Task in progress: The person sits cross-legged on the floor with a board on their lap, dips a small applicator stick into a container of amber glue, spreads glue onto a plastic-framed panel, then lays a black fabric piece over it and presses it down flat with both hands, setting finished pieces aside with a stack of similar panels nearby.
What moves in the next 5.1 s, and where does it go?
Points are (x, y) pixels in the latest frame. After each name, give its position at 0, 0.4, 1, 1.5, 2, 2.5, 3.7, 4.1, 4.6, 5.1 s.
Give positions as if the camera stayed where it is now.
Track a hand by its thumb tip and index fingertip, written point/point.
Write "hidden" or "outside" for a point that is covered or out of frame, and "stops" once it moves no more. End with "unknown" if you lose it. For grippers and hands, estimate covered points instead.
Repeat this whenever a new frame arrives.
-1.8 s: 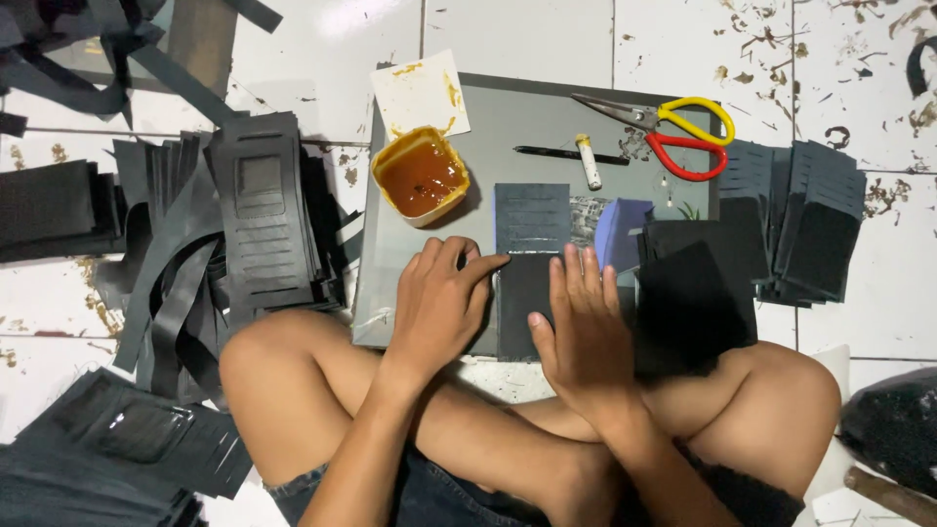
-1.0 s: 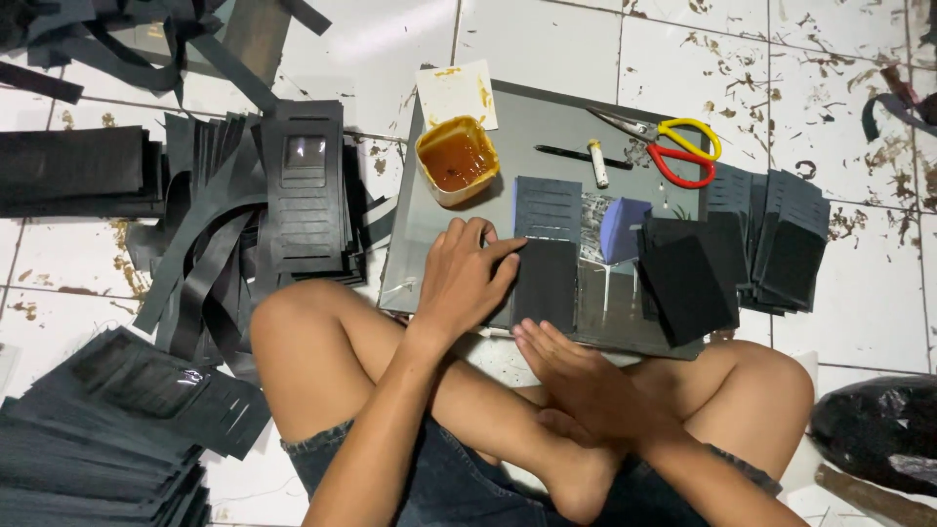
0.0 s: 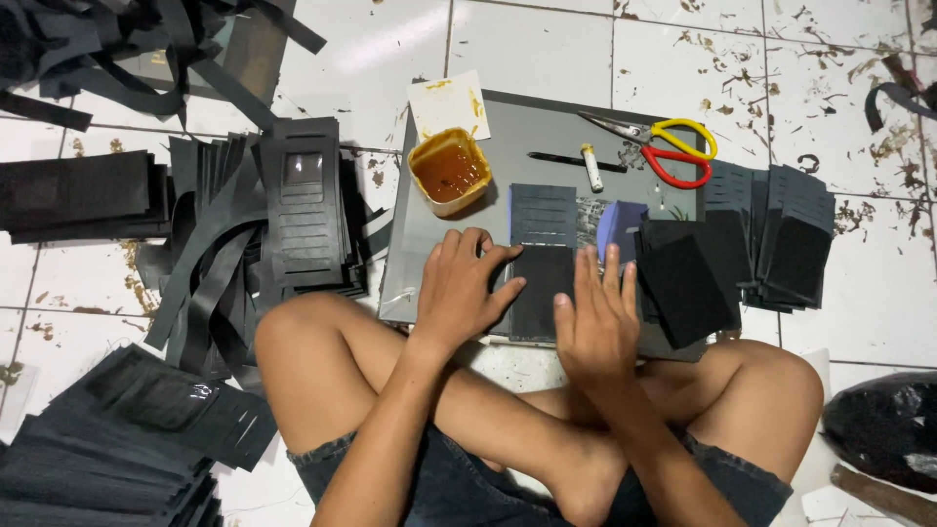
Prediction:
right hand: (558, 298)/(577, 251) (557, 315)/(567, 267) (577, 352)/(575, 319) (554, 363)/(543, 329) (572, 360)/(572, 322) (565, 314)/(571, 302) (545, 343)/(558, 299) (534, 325)/(560, 282) (552, 311)/(591, 269) (564, 361)/(596, 321)

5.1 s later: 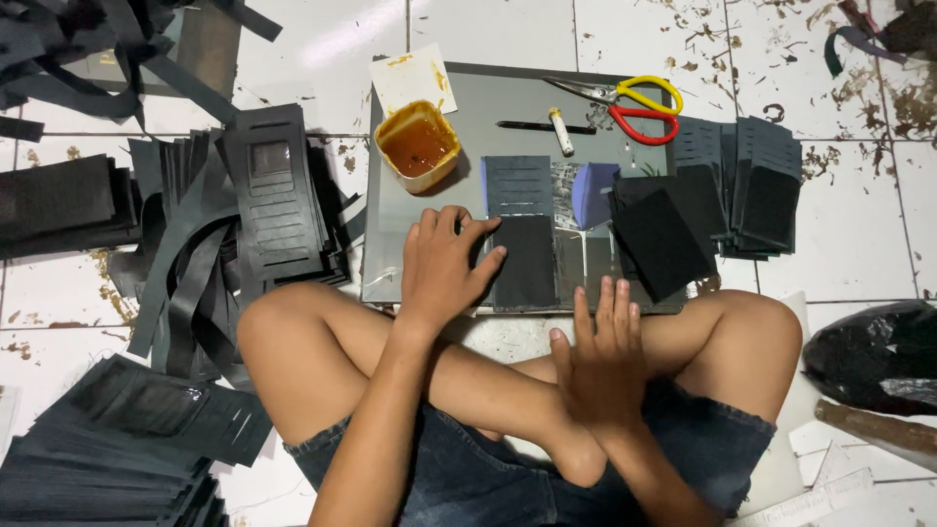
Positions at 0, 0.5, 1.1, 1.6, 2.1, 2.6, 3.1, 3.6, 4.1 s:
slotted dark panel with black fabric backing: (521, 231) (521, 231) (513, 236) (532, 252) (591, 311) (611, 380) (677, 343) (763, 261) (773, 177)
left hand: (501, 254)/(496, 226) (493, 257)/(493, 225) (481, 261)/(483, 224) (466, 277)/(476, 266) (543, 321)/(557, 309) (566, 326)/(603, 291) (704, 339)/(711, 311) (643, 321)/(636, 292) (572, 330)/(566, 311)
right hand: (552, 330)/(581, 288) (571, 336)/(579, 306) (543, 330)/(554, 302) (557, 312)/(557, 287) (655, 367)/(678, 313) (665, 476)/(696, 407) (713, 396)/(727, 342) (815, 311)/(840, 265) (784, 250)/(794, 242)

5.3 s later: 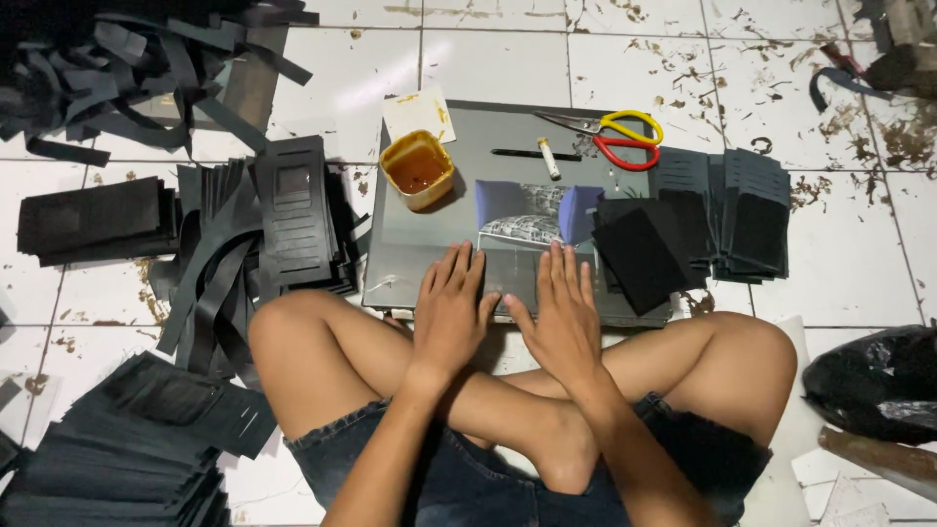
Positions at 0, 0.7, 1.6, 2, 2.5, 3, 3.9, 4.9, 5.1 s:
right hand: (508, 301)/(546, 256) (511, 342)/(535, 297) (506, 301)/(529, 255) (504, 322)/(529, 274) (509, 342)/(539, 291) (520, 340)/(546, 291) (501, 287)/(540, 240) (503, 363)/(529, 317) (533, 347)/(554, 306)

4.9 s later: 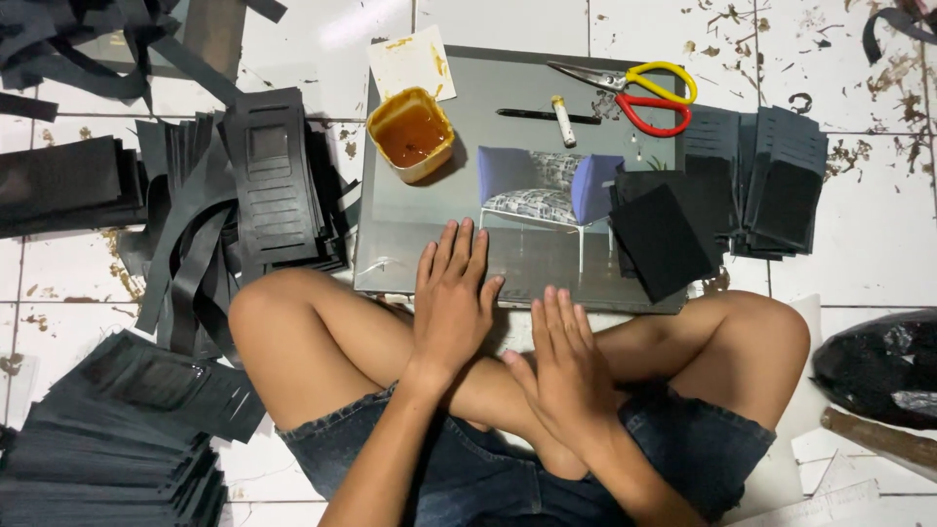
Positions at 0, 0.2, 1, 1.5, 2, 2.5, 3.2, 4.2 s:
slotted dark panel with clear window: (274, 177) (274, 177) (274, 177) (274, 177) (274, 177) (274, 177) (268, 159) (229, 157)
left hand: (499, 278)/(482, 232) (500, 278)/(483, 230) (488, 271)/(482, 229) (484, 269)/(479, 230) (530, 313)/(534, 285) (470, 269)/(489, 305) (265, 218)/(243, 237) (203, 214)/(208, 228)
right hand: (508, 351)/(538, 301) (542, 334)/(566, 290) (492, 342)/(489, 303) (601, 335)/(555, 312) (605, 337)/(551, 305) (505, 352)/(492, 296) (463, 335)/(447, 308) (485, 333)/(464, 312)

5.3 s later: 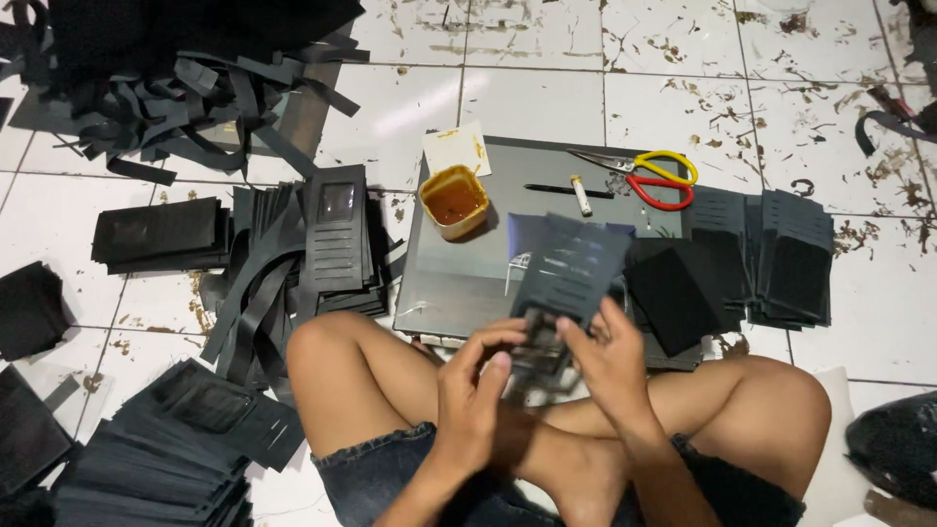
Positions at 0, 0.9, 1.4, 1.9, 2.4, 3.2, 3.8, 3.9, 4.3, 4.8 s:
slotted dark panel with clear window: (561, 303) (533, 276) stops
small white glue applicator stick: (581, 195) (594, 214) (540, 207) (457, 227) (492, 231) (594, 292) (563, 284) (552, 284) (535, 285) (535, 300)
left hand: (504, 360)/(523, 341) (512, 304)/(514, 269) (506, 299)/(511, 268) (504, 294)/(512, 278) (508, 297)/(511, 272) (514, 303)/(511, 261) (513, 300)/(509, 257) (512, 300)/(509, 257) (518, 303)/(511, 262) (499, 299)/(510, 258)
right hand: (562, 332)/(570, 303) (582, 226)/(601, 213) (536, 212)/(534, 198) (449, 215)/(450, 210) (482, 221)/(482, 212) (598, 300)/(600, 289) (564, 289)/(567, 277) (555, 290)/(555, 277) (533, 286)/(529, 277) (531, 302)/(524, 294)

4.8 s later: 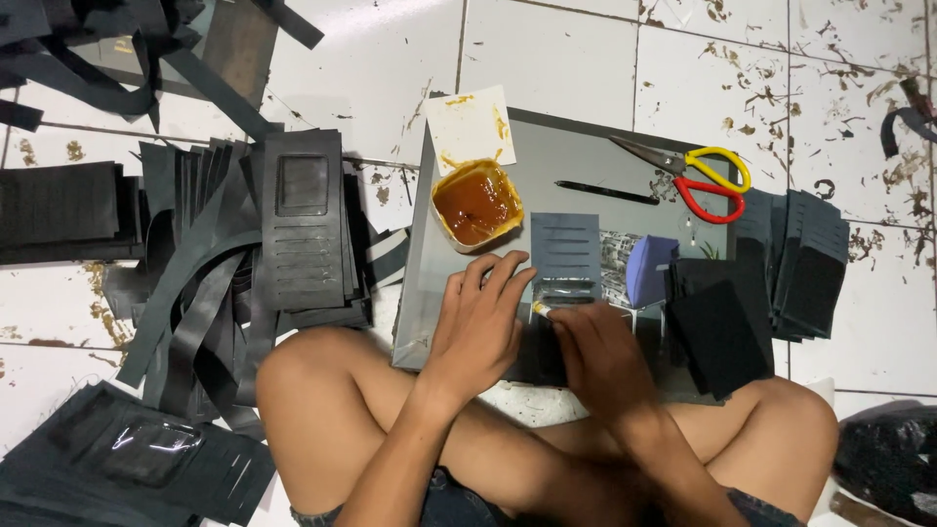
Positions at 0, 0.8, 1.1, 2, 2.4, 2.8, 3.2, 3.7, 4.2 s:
small white glue applicator stick: (549, 313) (568, 263) (471, 212) (565, 228) (661, 283) (612, 297) (601, 291) (602, 336) (606, 278)
left hand: (514, 318)/(533, 270) (515, 305)/(530, 275) (516, 306)/(521, 309) (520, 299)/(530, 276) (522, 306)/(529, 276) (527, 302)/(529, 279) (527, 303)/(528, 278) (528, 302)/(530, 280) (524, 296)/(529, 279)
right hand: (554, 326)/(546, 315) (584, 279)/(585, 258) (464, 212)/(472, 200) (577, 189)/(574, 234) (685, 273)/(667, 281) (621, 296)/(621, 291) (608, 289)/(608, 287) (604, 334)/(604, 331) (627, 296)/(636, 279)

